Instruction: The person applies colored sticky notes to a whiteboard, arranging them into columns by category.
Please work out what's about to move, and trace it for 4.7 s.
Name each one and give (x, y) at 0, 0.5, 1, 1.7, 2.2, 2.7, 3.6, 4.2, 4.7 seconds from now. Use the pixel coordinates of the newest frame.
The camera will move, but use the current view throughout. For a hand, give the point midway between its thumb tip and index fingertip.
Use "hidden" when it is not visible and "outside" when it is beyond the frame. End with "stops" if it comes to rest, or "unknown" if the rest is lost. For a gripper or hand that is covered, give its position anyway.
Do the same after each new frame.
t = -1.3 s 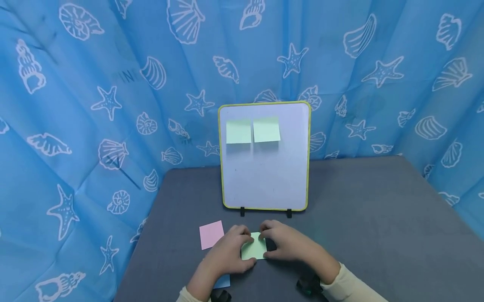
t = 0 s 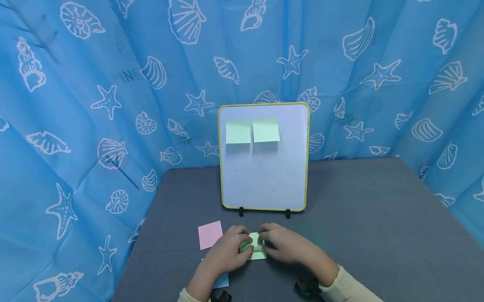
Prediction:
green sticky note: (255, 242) (255, 241) (250, 241) (251, 239) (253, 235) (254, 233) (257, 229) (262, 220) (267, 213)
left hand: (258, 245) (258, 245) (252, 246) (255, 258) stops
right hand: (264, 247) (261, 246) (259, 245) (262, 238) (264, 235) (266, 233) (270, 229) (280, 221) (283, 215)

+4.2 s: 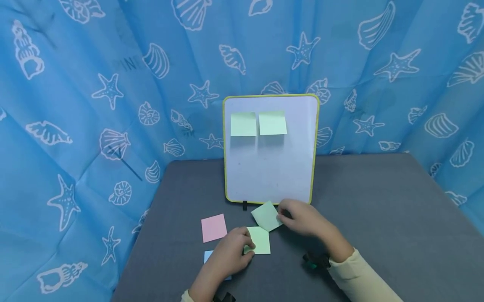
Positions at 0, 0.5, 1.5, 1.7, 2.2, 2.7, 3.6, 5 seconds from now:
green sticky note: (267, 216) (272, 209) (300, 162) (306, 143) (307, 115) (303, 116) (303, 121) (301, 123)
left hand: (260, 252) (260, 251) (261, 250) (261, 249) (262, 248) (259, 241) (278, 144) (294, 122)
right hand: (285, 218) (289, 212) (320, 170) (327, 150) (325, 122) (320, 122) (315, 131) (307, 136)

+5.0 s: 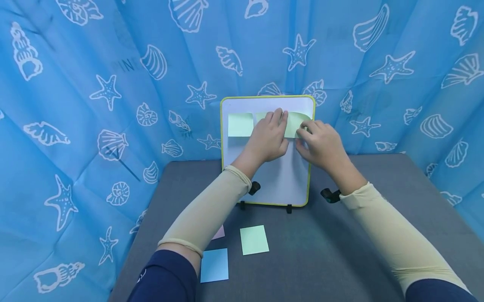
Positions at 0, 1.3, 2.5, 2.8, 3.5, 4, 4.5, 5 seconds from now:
left hand: (290, 122) (293, 122) (292, 122) (292, 122) (289, 135) (278, 167) (258, 196) (242, 216)
right hand: (303, 136) (302, 120) (307, 121) (317, 122) (308, 139) (301, 160) (291, 182) (283, 200)

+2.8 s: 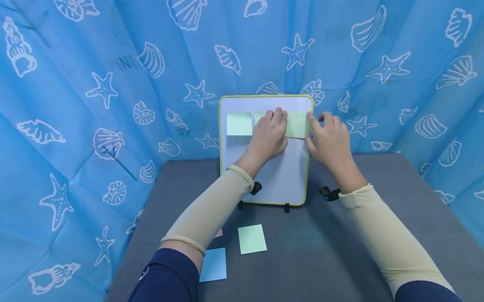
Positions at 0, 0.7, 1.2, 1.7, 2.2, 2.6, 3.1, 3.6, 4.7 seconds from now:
left hand: (290, 121) (288, 135) (276, 166) (257, 196) (240, 215) (226, 224) (211, 239) (215, 259) (219, 266)
right hand: (315, 122) (306, 139) (299, 159) (289, 181) (281, 199) (265, 212) (242, 235) (223, 257) (220, 271)

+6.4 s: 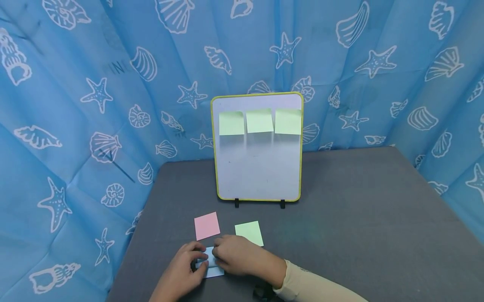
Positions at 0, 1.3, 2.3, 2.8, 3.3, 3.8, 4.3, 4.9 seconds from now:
left hand: (214, 262) (210, 266) (208, 257) (212, 266) (216, 268) (217, 272) stops
right hand: (220, 261) (221, 260) (216, 253) (219, 250) (220, 250) stops

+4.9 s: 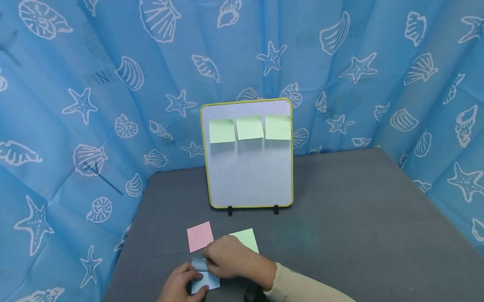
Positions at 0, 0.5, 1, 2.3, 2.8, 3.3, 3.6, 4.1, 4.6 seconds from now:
blue sticky note: (201, 264) (201, 262) (202, 257) (210, 228) (211, 215) (219, 194) (222, 171) (221, 154) (222, 156)
left hand: (211, 285) (211, 287) (210, 285) (211, 285) (210, 285) (210, 287) (209, 287) (209, 285) (212, 252)
right hand: (216, 263) (214, 261) (216, 254) (222, 229) (225, 218) (232, 197) (234, 176) (232, 160) (233, 162)

